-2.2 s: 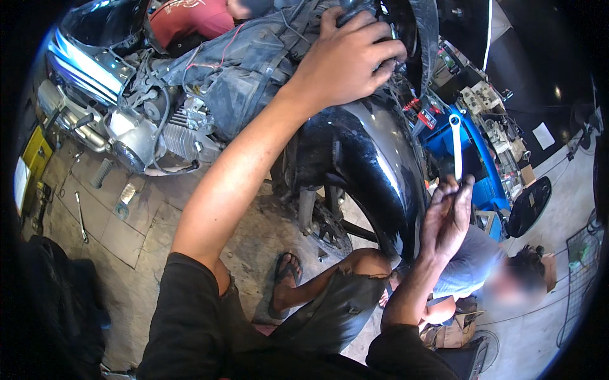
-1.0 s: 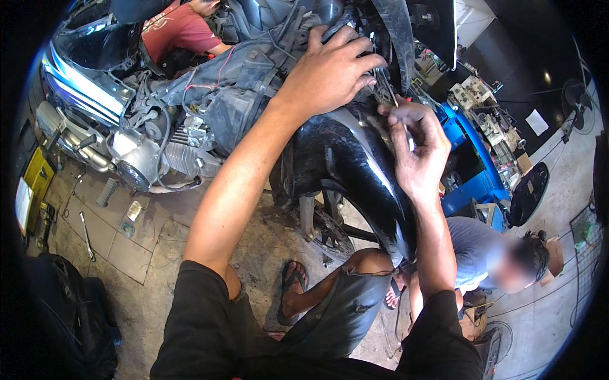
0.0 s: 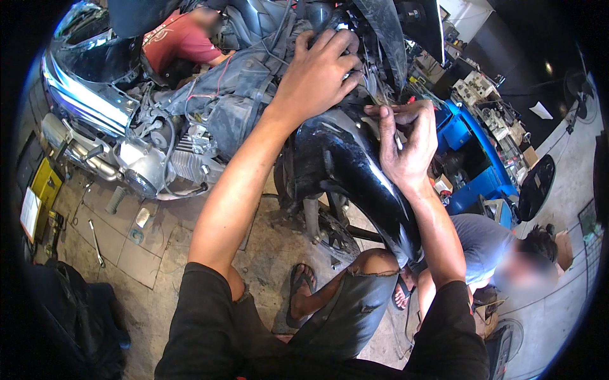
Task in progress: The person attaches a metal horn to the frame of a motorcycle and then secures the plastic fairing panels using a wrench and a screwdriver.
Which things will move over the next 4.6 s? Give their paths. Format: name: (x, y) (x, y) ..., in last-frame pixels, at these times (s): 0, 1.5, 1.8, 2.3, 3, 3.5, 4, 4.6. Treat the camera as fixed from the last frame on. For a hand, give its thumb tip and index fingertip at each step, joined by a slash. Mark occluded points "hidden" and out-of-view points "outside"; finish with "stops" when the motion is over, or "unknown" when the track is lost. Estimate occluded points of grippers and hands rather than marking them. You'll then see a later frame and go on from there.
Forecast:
silver combination wrench: (383, 114) (315, 278) (315, 289) hidden hidden hidden (308, 272) (420, 135)
right hand: (383, 107)/(400, 118) (301, 284)/(301, 271) (309, 290)/(299, 279) (310, 292)/(301, 274) (315, 279)/(301, 269) (308, 282)/(303, 267) (304, 278)/(298, 268) (425, 164)/(427, 146)

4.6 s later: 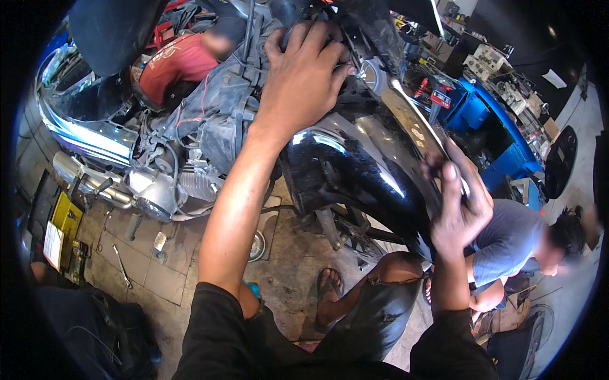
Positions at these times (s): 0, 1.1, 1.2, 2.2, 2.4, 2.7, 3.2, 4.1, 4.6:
silver combination wrench: (428, 131) (409, 82) (413, 89) (383, 106) (377, 83) (376, 32) (391, 97) (376, 32) (392, 100)
right hand: (437, 165)/(438, 143) (391, 77)/(402, 63) (395, 84)/(406, 70) (382, 129)/(402, 131) (366, 88)/(393, 84) (362, 37)/(392, 41) (394, 124)/(415, 127) (357, 38)/(394, 39) (399, 124)/(416, 127)

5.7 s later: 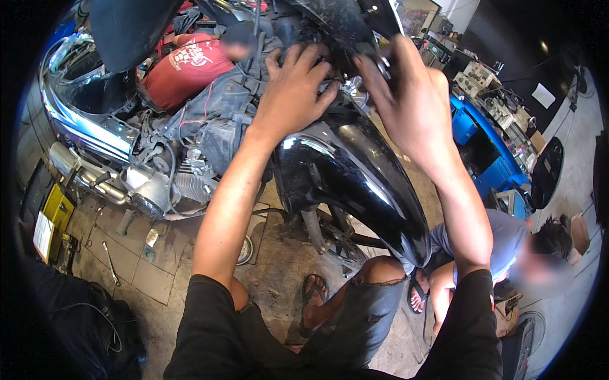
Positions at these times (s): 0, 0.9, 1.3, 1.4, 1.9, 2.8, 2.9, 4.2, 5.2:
silver combination wrench: (379, 63) (368, 118) (348, 76) (357, 82) (373, 113) (376, 112) (376, 115) (387, 74) (385, 100)
left hand: (333, 88)/(327, 70) (335, 91)/(352, 76) (328, 80)/(343, 67) (328, 83)/(343, 68) (335, 84)/(351, 73) (335, 84)/(351, 73) (335, 84)/(353, 73) (336, 80)/(348, 61) (334, 83)/(348, 66)
right hand: (358, 71)/(382, 66) (365, 147)/(379, 139) (336, 87)/(356, 77) (343, 83)/(361, 77) (385, 143)/(396, 140) (392, 137)/(403, 134) (384, 147)/(397, 145) (368, 80)/(386, 72) (402, 121)/(412, 118)

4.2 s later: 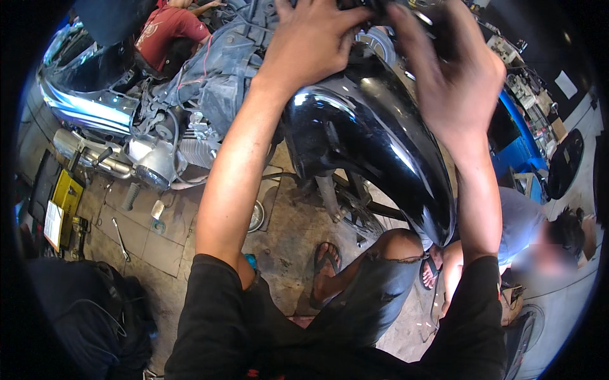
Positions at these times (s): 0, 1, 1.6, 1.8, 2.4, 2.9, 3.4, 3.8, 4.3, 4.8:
silver combination wrench: (417, 16) (411, 52) (403, 33) (399, 24) (381, 48) (395, 68) (398, 21) (395, 69) (404, 25) (381, 72)
left hand: (351, 29)/(364, 10) (349, 32)/(364, 14) (343, 31)/(357, 13) (347, 32)/(363, 16) (344, 30)/(364, 16) (355, 32)/(375, 21) (348, 28)/(367, 17) (352, 31)/(373, 23) (350, 30)/(367, 20) (345, 38)/(362, 19)
right hand: (394, 22)/(415, 14) (431, 79)/(442, 76) (373, 42)/(382, 39) (413, 23)/(426, 17) (362, 57)/(379, 41) (410, 100)/(422, 97) (385, 30)/(402, 24) (402, 103)/(415, 100) (390, 30)/(403, 22) (396, 116)/(403, 109)

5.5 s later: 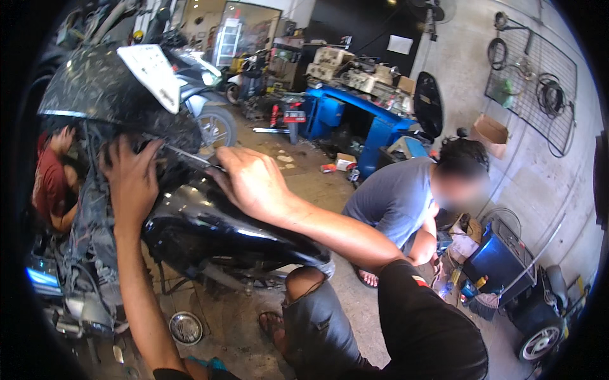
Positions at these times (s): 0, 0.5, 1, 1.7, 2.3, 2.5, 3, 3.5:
silver combination wrench: (193, 157) (162, 170) (186, 159) (172, 169) (180, 167) (166, 178) (167, 145) (176, 178)
left hand: (146, 160)/(152, 138) (146, 156)/(153, 138) (155, 152)/(166, 134) (153, 153)/(165, 135) (148, 154)/(153, 135) (144, 152)/(135, 131) (154, 146)/(121, 122) (132, 143)/(115, 105)
right hand: (215, 172)/(225, 164) (162, 182)/(169, 170) (208, 180)/(217, 171) (179, 186)/(184, 176) (169, 171)/(161, 159) (138, 150)/(143, 146) (142, 120)/(117, 110) (151, 177)/(162, 185)

